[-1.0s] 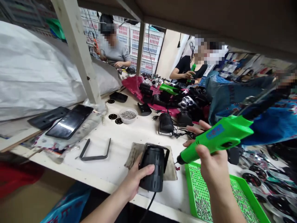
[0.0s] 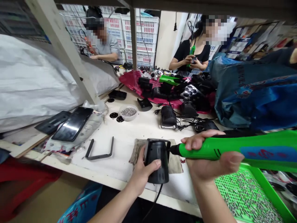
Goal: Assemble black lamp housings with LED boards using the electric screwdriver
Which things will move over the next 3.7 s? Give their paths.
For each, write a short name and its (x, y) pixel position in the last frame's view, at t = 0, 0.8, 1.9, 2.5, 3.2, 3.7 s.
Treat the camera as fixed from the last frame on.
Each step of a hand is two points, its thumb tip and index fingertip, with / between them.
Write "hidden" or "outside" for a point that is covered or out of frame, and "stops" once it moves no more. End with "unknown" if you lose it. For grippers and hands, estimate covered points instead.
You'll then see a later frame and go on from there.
green electric screwdriver: (237, 151) (215, 149) (219, 203) (253, 184) (282, 168) (281, 161)
right hand: (244, 157)/(208, 137) (245, 160)/(201, 128) unknown

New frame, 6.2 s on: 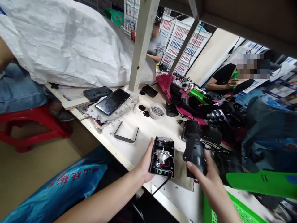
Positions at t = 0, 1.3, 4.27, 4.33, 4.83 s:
black lamp housing cover half: (195, 156) (189, 159) stops
black lamp housing base half: (163, 158) (165, 168) (168, 161) (166, 161) (164, 155)
LED module with wired circuit board: (163, 157) (167, 164) (199, 170) (199, 169) (198, 179)
left hand: (154, 137)/(171, 147) (163, 145)/(174, 150) (166, 144)/(167, 141) (168, 145)/(166, 139) (203, 189)/(201, 183)
right hand: (188, 160)/(201, 150) (180, 168)/(177, 163) (206, 180)/(207, 181) (211, 182)/(212, 184) (209, 195)/(208, 196)

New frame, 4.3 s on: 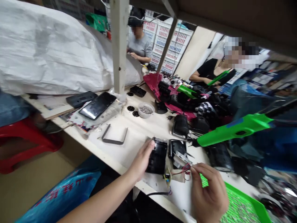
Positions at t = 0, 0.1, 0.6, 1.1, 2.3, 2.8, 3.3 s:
green electric screwdriver: (230, 131) (230, 131) (230, 131) (234, 135) (257, 202) (257, 201) (256, 199)
black lamp housing base half: (157, 157) (156, 158) (152, 150) stops
LED module with wired circuit board: (183, 160) (183, 160) (182, 169) (175, 172) (173, 187) stops
left hand: (152, 141)/(155, 138) (154, 141)/(154, 136) (186, 177)/(186, 173) (178, 179)/(177, 175) (167, 189)/(172, 185) stops
right hand: (190, 169)/(190, 170) (195, 170)/(194, 171) (192, 182)/(190, 183) (266, 141)/(222, 123) outside/(287, 180) unknown

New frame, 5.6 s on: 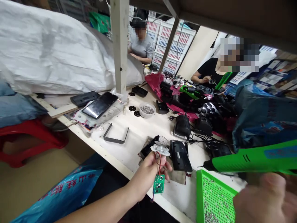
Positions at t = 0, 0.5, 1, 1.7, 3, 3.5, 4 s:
black lamp housing base half: (149, 147) (149, 147) (149, 147) (149, 147) (155, 154) stops
LED module with wired circuit board: (161, 151) (156, 146) (163, 149) (163, 155) hidden (161, 153) (156, 152)
left hand: (169, 156)/(165, 162) (160, 152)/(163, 154) (165, 154)/(165, 156) (161, 150)/(167, 161) (154, 168)/(148, 163) (152, 170)/(148, 167) (153, 168)/(149, 166)

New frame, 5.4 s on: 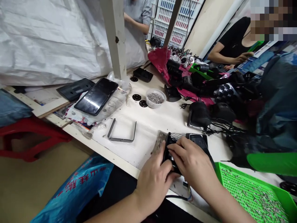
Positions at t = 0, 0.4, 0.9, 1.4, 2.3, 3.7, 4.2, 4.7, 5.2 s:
black lamp housing base half: (172, 153) (171, 153) (174, 154) (174, 154) (177, 154) (179, 155) (178, 154) (181, 155) (178, 154)
LED module with wired circuit board: (171, 152) (170, 152) (173, 152) (172, 151) (172, 151) (177, 153) stops
left hand: (171, 172)/(170, 171) (171, 172)/(170, 169) (174, 172)/(169, 173) (173, 171)/(168, 173) (172, 171)/(170, 174) (169, 169)/(170, 167) (168, 169)/(172, 155) (166, 169)/(173, 163) (174, 172)/(177, 169)
right hand: (173, 149)/(168, 149) (172, 151)/(167, 147) (184, 158)/(184, 155) (194, 164)/(191, 159) (194, 167)/(189, 162) (196, 183)/(190, 177) (183, 170)/(175, 165) (182, 171)/(175, 169) (177, 196)/(183, 188)

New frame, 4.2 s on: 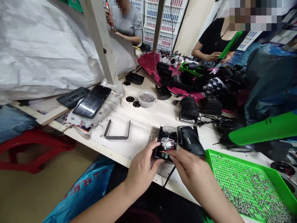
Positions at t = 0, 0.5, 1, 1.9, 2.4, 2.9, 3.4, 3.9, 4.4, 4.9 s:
left hand: (160, 158)/(162, 145) (159, 158)/(165, 152) (166, 160)/(168, 157) (166, 161)/(170, 159) (167, 161)/(172, 161) (166, 161)/(171, 160) (165, 161)/(170, 160) (165, 159)/(170, 159) (167, 161)/(171, 159) (169, 161)/(171, 158)
right hand: (174, 157)/(168, 155) (174, 159)/(168, 159) (169, 180)/(176, 174) (190, 155)/(189, 162) (183, 155)/(181, 161) (180, 161)/(178, 161) (178, 160)/(176, 158) (180, 166)/(175, 156) (183, 146)/(179, 145) (180, 141)/(178, 148)

